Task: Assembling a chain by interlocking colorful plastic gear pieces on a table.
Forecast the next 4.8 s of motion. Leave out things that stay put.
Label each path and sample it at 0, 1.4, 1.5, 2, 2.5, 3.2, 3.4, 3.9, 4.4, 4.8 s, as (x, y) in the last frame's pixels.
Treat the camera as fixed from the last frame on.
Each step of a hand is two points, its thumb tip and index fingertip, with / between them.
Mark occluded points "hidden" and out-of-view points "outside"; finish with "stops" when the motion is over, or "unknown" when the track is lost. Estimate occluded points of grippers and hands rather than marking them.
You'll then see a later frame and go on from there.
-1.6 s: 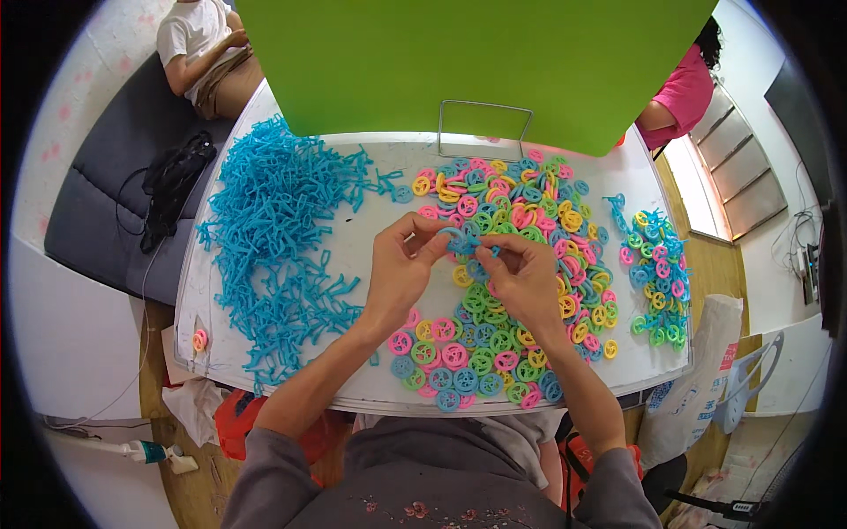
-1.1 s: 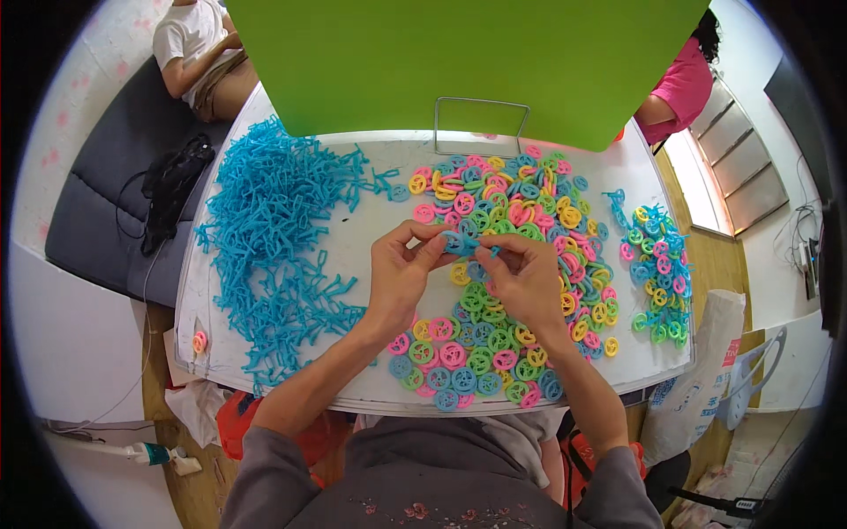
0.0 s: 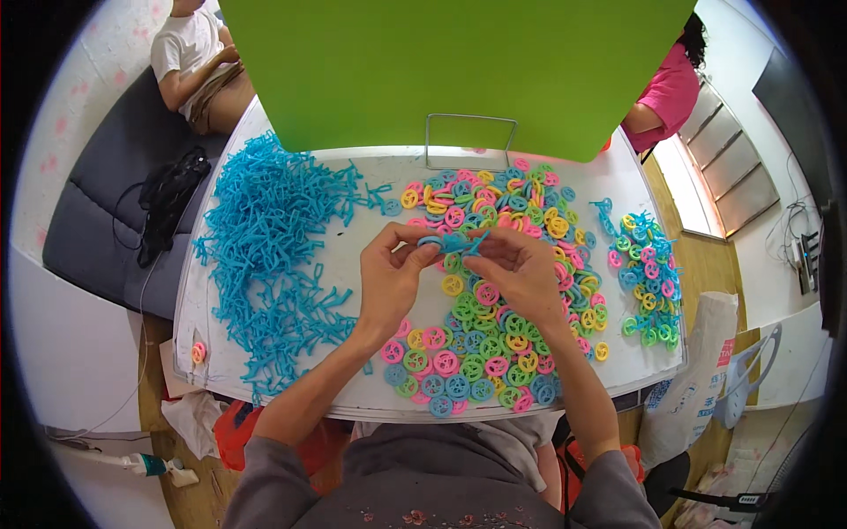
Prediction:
blue toy bicycle with blue wheels: (453, 245) (660, 289) hidden hidden hidden hidden hidden hidden hidden hidden
blue plastic bicycle frame: hidden (354, 320) (355, 318) (432, 262) (439, 264) (456, 261) (466, 246) (462, 251) stops
pink plastic wheel: (402, 327) (402, 327) (402, 327) (402, 327) (402, 327) (402, 327) (402, 325) (429, 257) stops
left hand: (434, 246)/(432, 234) (355, 319)/(354, 306) (356, 325)/(353, 313) (431, 251)/(426, 242) (439, 260)/(441, 241) (439, 264)/(435, 260) (403, 312)/(401, 294) (426, 251)/(423, 246) stops
right hand: (473, 262)/(472, 234) (674, 282)/(674, 270) (640, 265)/(637, 252) (444, 274)/(440, 254) (457, 266)/(449, 260) (462, 267)/(451, 243) (474, 254)/(467, 240) (465, 259)/(463, 245) (458, 261)/(455, 246) (454, 262)/(448, 254)

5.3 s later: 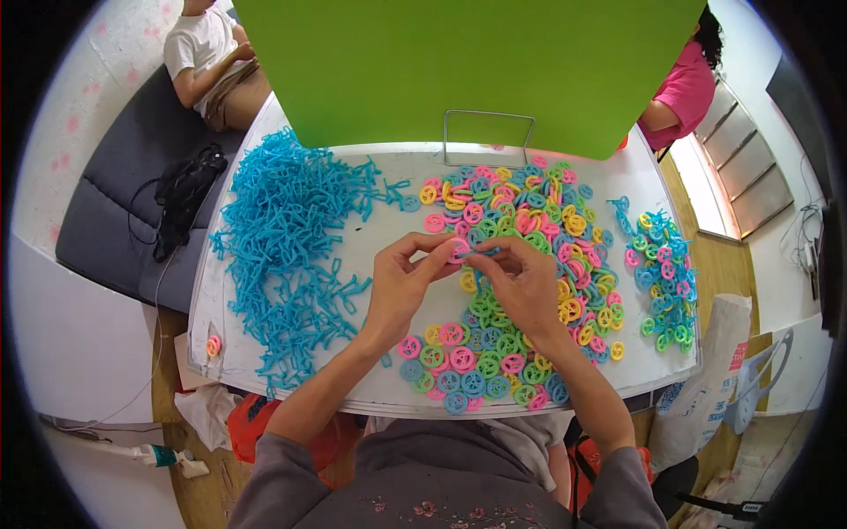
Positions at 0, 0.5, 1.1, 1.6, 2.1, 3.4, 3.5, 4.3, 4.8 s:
blue plastic bicycle frame: (482, 251) (481, 255) (476, 252) (464, 282) (494, 242) (481, 252) (482, 252) (487, 247) (481, 244)
pink plastic wheel: (457, 250) (458, 256) (455, 254) (464, 267) (499, 258) hidden hidden hidden hidden
pink plastic wheel: (451, 333) (451, 333) (451, 333) (451, 333) (439, 312) (454, 251) (454, 250) (464, 251) (454, 247)
left hand: (450, 248)/(453, 241) (450, 253)/(455, 246) (450, 249)/(456, 244) (448, 251)/(457, 253) (452, 314)/(446, 301) (448, 251)/(452, 245) (448, 250)/(453, 245) (451, 259)/(457, 249) (445, 249)/(450, 236)
right hand: (474, 261)/(477, 246) (471, 261)/(475, 256) (482, 254)/(477, 242) (476, 275)/(468, 251) (497, 254)/(497, 235) (489, 258)/(490, 246) (490, 256)/(491, 244) (491, 248)/(487, 246) (492, 251)/(495, 237)

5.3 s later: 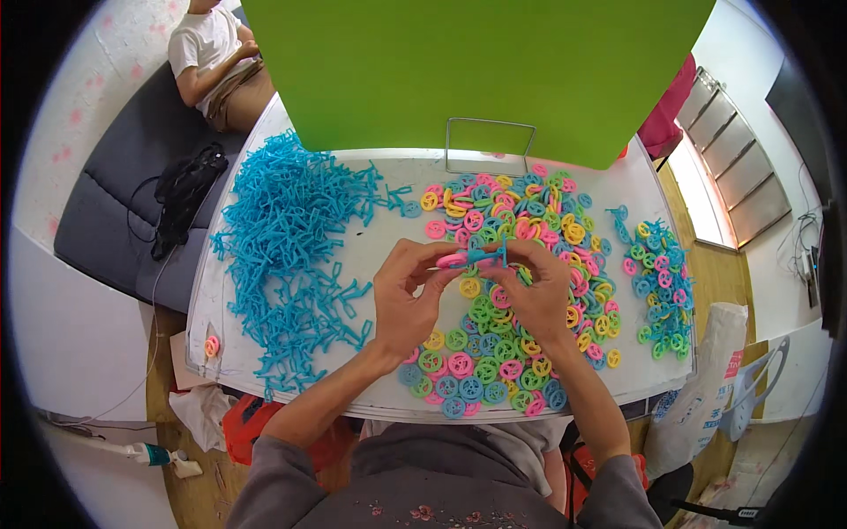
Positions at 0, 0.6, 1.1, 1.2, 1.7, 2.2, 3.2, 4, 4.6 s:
blue plastic bicycle frame: (484, 255) (467, 260) (655, 225) (652, 223) hidden hidden hidden hidden hidden
blue plastic bicycle frame: hidden hidden hidden hidden hidden (399, 299) (505, 260) (494, 274) (496, 268)
green plastic wheel: (457, 340) (457, 340) (457, 340) (457, 340) (457, 340) (457, 340) (462, 266) (468, 270) (475, 267)
left hand: (456, 274)/(455, 244) (444, 273)/(425, 228) (446, 263)/(438, 226) (441, 261)/(434, 227) (356, 306)/(357, 289) (392, 304)/(392, 292) (457, 280)/(456, 268) (460, 264)/(462, 263) (469, 265)/(467, 262)
right hand: (494, 266)/(495, 249) (486, 273)/(491, 260) (663, 217)/(663, 217) (657, 220)/(659, 219) (609, 201)/(605, 190) (537, 242)/(533, 225) (508, 268)/(502, 247) (492, 274)/(490, 259) (490, 267)/(489, 256)

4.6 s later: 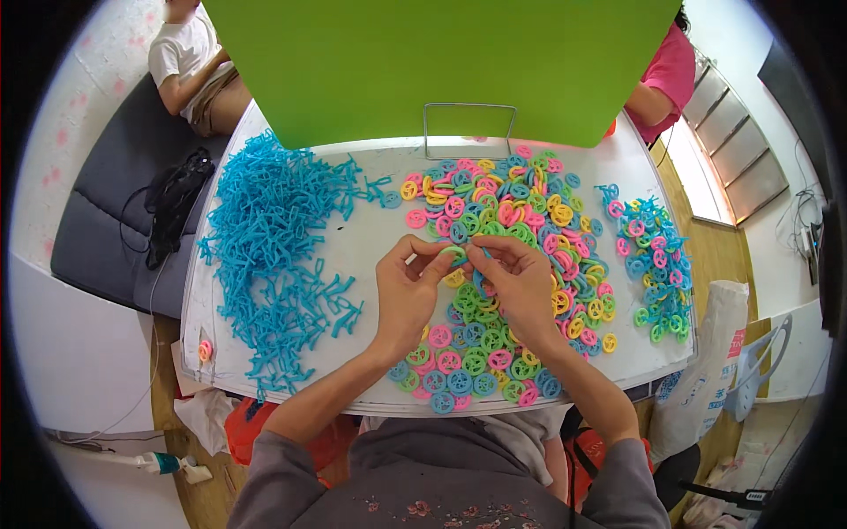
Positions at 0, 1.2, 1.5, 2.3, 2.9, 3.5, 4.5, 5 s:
blue plastic bicycle frame: (478, 255) (473, 259) (471, 254) (470, 256) (475, 257) (463, 270) (488, 244) (494, 235)
green plastic wheel: (453, 257) (446, 253) (441, 252) (443, 258) (445, 256) (440, 265) (472, 233) hidden
green plastic wheel: hidden hidden hidden hidden hidden hidden (449, 254) (437, 240)
left hand: (449, 254)/(447, 251) (438, 249)/(442, 246) (433, 249)/(437, 247) (438, 255)/(441, 254) (436, 252)/(441, 252) (440, 253)/(451, 255) (443, 253)/(445, 237) (440, 244)/(430, 233)
right hand: (471, 255)/(471, 243) (468, 263)/(472, 251) (467, 261)/(472, 251) (465, 265)/(471, 255) (467, 262)/(473, 258) (467, 273)/(468, 265) (498, 258)/(496, 242) (505, 244)/(508, 228)

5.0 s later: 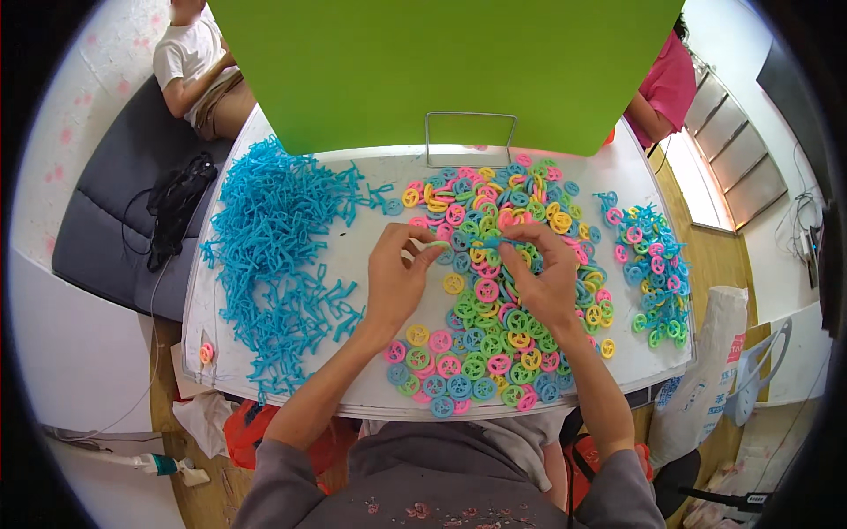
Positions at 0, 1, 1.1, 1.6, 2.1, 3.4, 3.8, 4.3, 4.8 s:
blue plastic bicycle frame: (494, 242) (477, 271) (477, 269) (479, 266) (478, 260) (468, 255) (470, 259) (468, 260) (466, 253)
green plastic wheel: (438, 246) (446, 264) (448, 262) (452, 266) (453, 259) (440, 257) (442, 254) (440, 255) (434, 249)
left hand: (441, 251)/(432, 240) (441, 261)/(440, 259) (441, 260)/(439, 258) (446, 263)/(443, 261) (442, 261)/(443, 259) (442, 263)/(438, 256) (444, 265)/(443, 255) (443, 264)/(440, 256) (439, 259)/(438, 251)
right hand: (504, 250)/(508, 235) (475, 281)/(476, 266) (472, 279)/(475, 265) (471, 277)/(475, 263) (475, 271)/(478, 257) (482, 275)/(479, 253) (482, 277)/(480, 260) stops

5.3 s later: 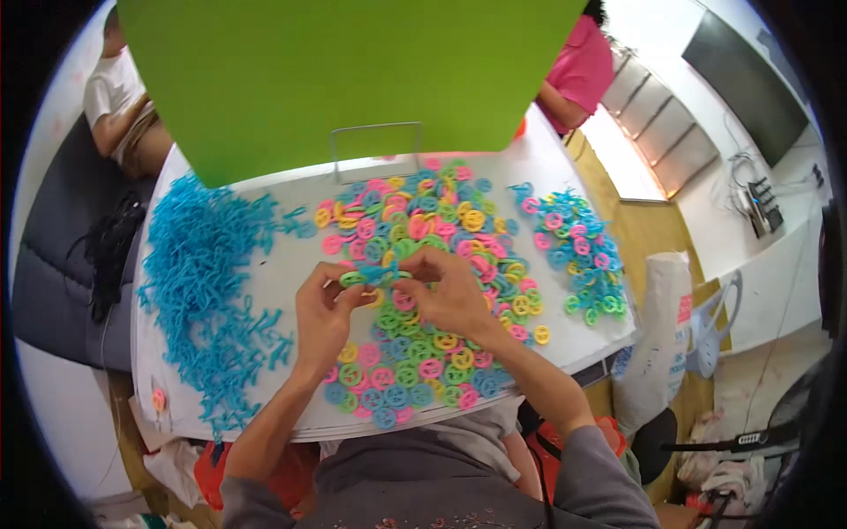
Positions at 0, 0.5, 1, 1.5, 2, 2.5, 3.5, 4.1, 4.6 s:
blue plastic bicycle frame: (379, 272) (602, 275) hidden hidden hidden hidden hidden hidden hidden
blue plastic bicycle frame: hidden hidden hidden (305, 322) (371, 293) (389, 276) (413, 276) (403, 283) (391, 281)
left hand: (360, 286)/(359, 274) (355, 275)/(364, 264) (289, 298)/(284, 291) (309, 340)/(307, 328) (363, 288)/(364, 288) (367, 276)/(366, 272) (373, 282)/(379, 275) (372, 287)/(372, 287) (364, 287)/(362, 286)
right hand: (402, 283)/(407, 268) (608, 279)/(607, 269) (567, 249)/(569, 239) (437, 233)/(435, 222) (381, 322)/(373, 276) (391, 288)/(396, 261) (407, 285)/(406, 270) (395, 297)/(392, 284) (386, 290)/(387, 282)

